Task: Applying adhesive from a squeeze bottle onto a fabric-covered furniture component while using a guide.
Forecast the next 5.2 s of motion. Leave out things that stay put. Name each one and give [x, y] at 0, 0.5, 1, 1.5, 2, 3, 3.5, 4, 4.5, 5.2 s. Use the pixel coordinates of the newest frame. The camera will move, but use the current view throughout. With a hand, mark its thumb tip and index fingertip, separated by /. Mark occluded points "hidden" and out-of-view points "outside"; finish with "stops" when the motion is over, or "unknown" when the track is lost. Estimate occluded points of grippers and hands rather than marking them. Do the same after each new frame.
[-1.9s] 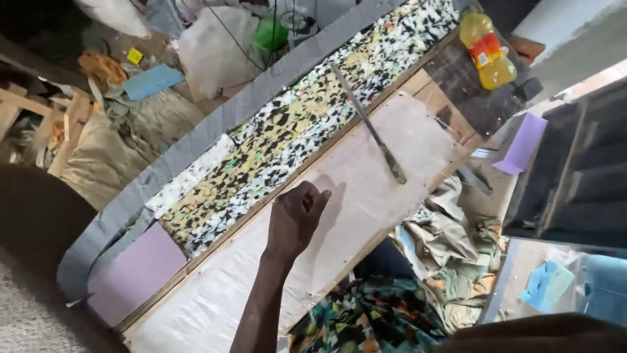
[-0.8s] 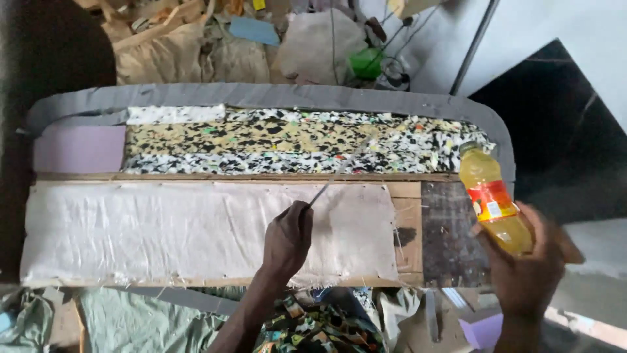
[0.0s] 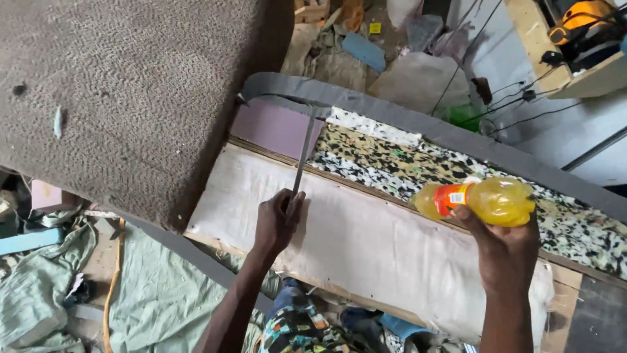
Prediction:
yellow glue bottle with red label: [473, 201] [373, 144] [435, 123] [406, 96] [334, 77] [326, 78] [296, 130] [245, 187] [221, 204] [326, 231]
long thin metal blade with wrapped handle: [302, 162] [275, 131] [259, 123] [257, 121] [249, 122] [175, 97] [173, 97] [165, 96] [171, 106] [174, 111]
left hand: [305, 197]/[298, 213] [272, 173]/[273, 191] [255, 159]/[255, 178] [253, 161]/[253, 180] [247, 156]/[251, 176] [184, 140]/[192, 159] [185, 140]/[193, 159] [180, 139]/[186, 156] stops
right hand: [457, 209]/[489, 187] [362, 140]/[392, 132] [429, 110]/[452, 118] [410, 80]/[439, 92] [333, 57]/[359, 62] [306, 77]/[329, 73] [283, 120]/[301, 114] [232, 176]/[247, 160] [216, 217]/[229, 193] [305, 241]/[329, 219]

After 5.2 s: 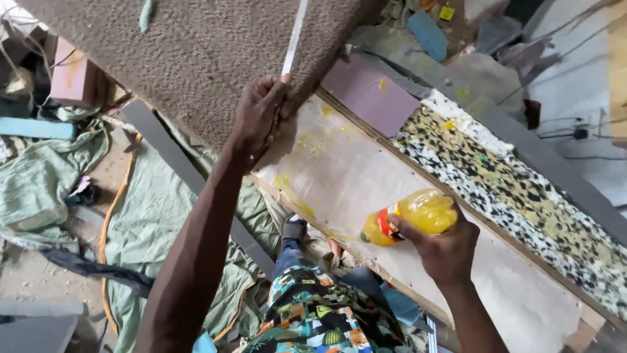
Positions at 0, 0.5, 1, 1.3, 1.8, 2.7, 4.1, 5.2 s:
yellow glue bottle with red label: [409, 218] [510, 287] [484, 341] [491, 351] [391, 279] [302, 191] [410, 185] [477, 56]
long thin metal blade with wrapped handle: [294, 44] [316, 57] [308, 57] [323, 59] [316, 64] [283, 51] [295, 36] [293, 20]
left hand: [288, 74]/[289, 95] [295, 78]/[293, 102] [290, 76]/[287, 96] [300, 83]/[289, 109] [299, 83]/[292, 110] [286, 81]/[285, 102] [289, 73]/[288, 96] [290, 78]/[280, 100]
right hand: [389, 222]/[421, 207] [501, 286]/[530, 282] [497, 341]/[516, 345] [495, 346]/outside [408, 281]/[434, 293] [294, 186]/[329, 179] [393, 178]/[452, 176] [492, 43]/[525, 59]

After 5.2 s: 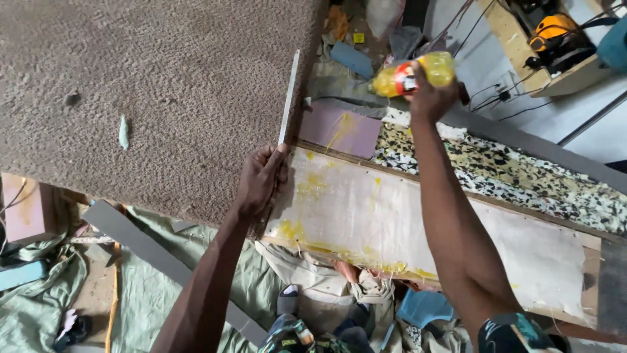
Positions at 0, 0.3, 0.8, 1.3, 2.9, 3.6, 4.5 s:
yellow glue bottle with red label: [413, 76] [423, 70] [381, 81] [321, 178] [529, 300] [479, 218] [466, 228]
long thin metal blade with wrapped handle: [287, 108] [289, 106] [289, 109] [283, 108] hidden [214, 97] [214, 97]
left hand: [284, 147]/[282, 167] [284, 149]/[283, 167] [284, 150]/[286, 166] [278, 143]/[281, 161] [292, 142]/[287, 147] [415, 244]/[411, 241] [373, 312]/[361, 312]
right hand: [422, 64]/[450, 67] [426, 57]/[454, 61] [381, 71]/[399, 65] [314, 170]/[331, 155] [537, 294]/[559, 301] [472, 209]/[495, 215] [465, 222]/[482, 219]

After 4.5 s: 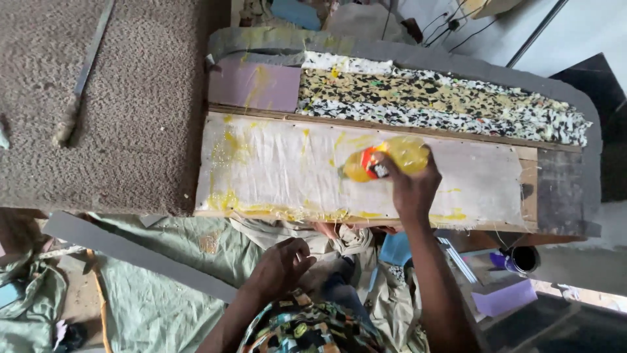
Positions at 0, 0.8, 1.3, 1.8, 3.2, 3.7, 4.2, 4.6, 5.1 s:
yellow glue bottle with red label: [385, 160] [448, 185] [596, 215] outside [491, 119] [508, 140] [521, 197] [563, 219] [600, 232]
left hand: [314, 258]/[304, 261] [312, 276]/[311, 275] [443, 209]/[433, 207] [475, 138]/[465, 133] [452, 215]/[438, 218] [422, 219]/[407, 223] [420, 219]/[408, 222] [437, 233]/[424, 233] [482, 242]/[465, 241]
right hand: [381, 154]/[401, 148] [450, 179]/[478, 174] [598, 210]/outside [621, 166]/outside [495, 112]/[512, 107] [508, 129]/[531, 130] [519, 191]/[543, 189] [562, 209]/[589, 221] [600, 225]/outside

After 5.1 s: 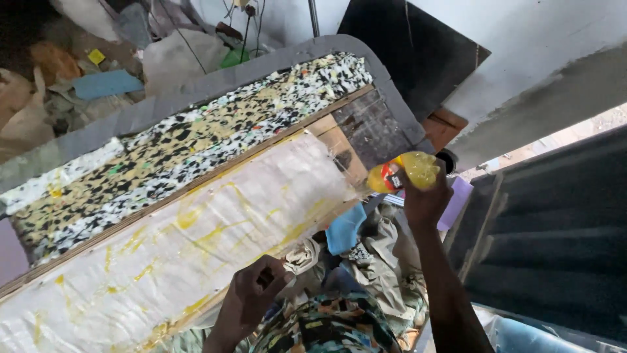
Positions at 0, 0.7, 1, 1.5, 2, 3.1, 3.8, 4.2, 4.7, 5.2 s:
yellow glue bottle with red label: [402, 174] [408, 125] [433, 107] [390, 116] [371, 123] [303, 140] [387, 129] [447, 138] [413, 42] [407, 36]
left hand: [292, 273]/[280, 281] [377, 237]/[371, 250] [361, 230]/[355, 239] [341, 219]/[334, 231] [365, 212]/[366, 225] [327, 247]/[332, 257] [305, 180]/[297, 180] [360, 136]/[349, 129] [307, 117]/[293, 105] [306, 111]/[296, 105]
right hand: [397, 168]/[428, 160] [406, 118]/[415, 109] [446, 97]/[451, 84] [429, 72]/[392, 102] [366, 79]/[367, 118] [285, 94]/[289, 128] [406, 106]/[401, 91] [510, 91]/[478, 94] [428, 16]/outside [425, 26]/[421, 49]

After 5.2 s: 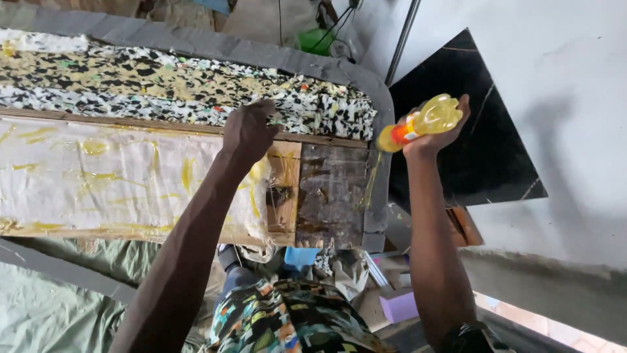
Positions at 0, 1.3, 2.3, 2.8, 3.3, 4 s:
yellow glue bottle with red label: [419, 124] [407, 235] [325, 237] [371, 194] [295, 231] [209, 246]
left hand: [279, 127]/[276, 115] [283, 135]/[273, 121] [279, 133]/[273, 114] [280, 131]/[273, 112] [280, 132]/[263, 105] [272, 137]/[270, 119]
right hand: [443, 126]/[425, 147] [457, 243]/[465, 207] [351, 217]/[340, 209] [391, 158]/[365, 172] [301, 176]/[283, 220] [213, 193]/[204, 231]

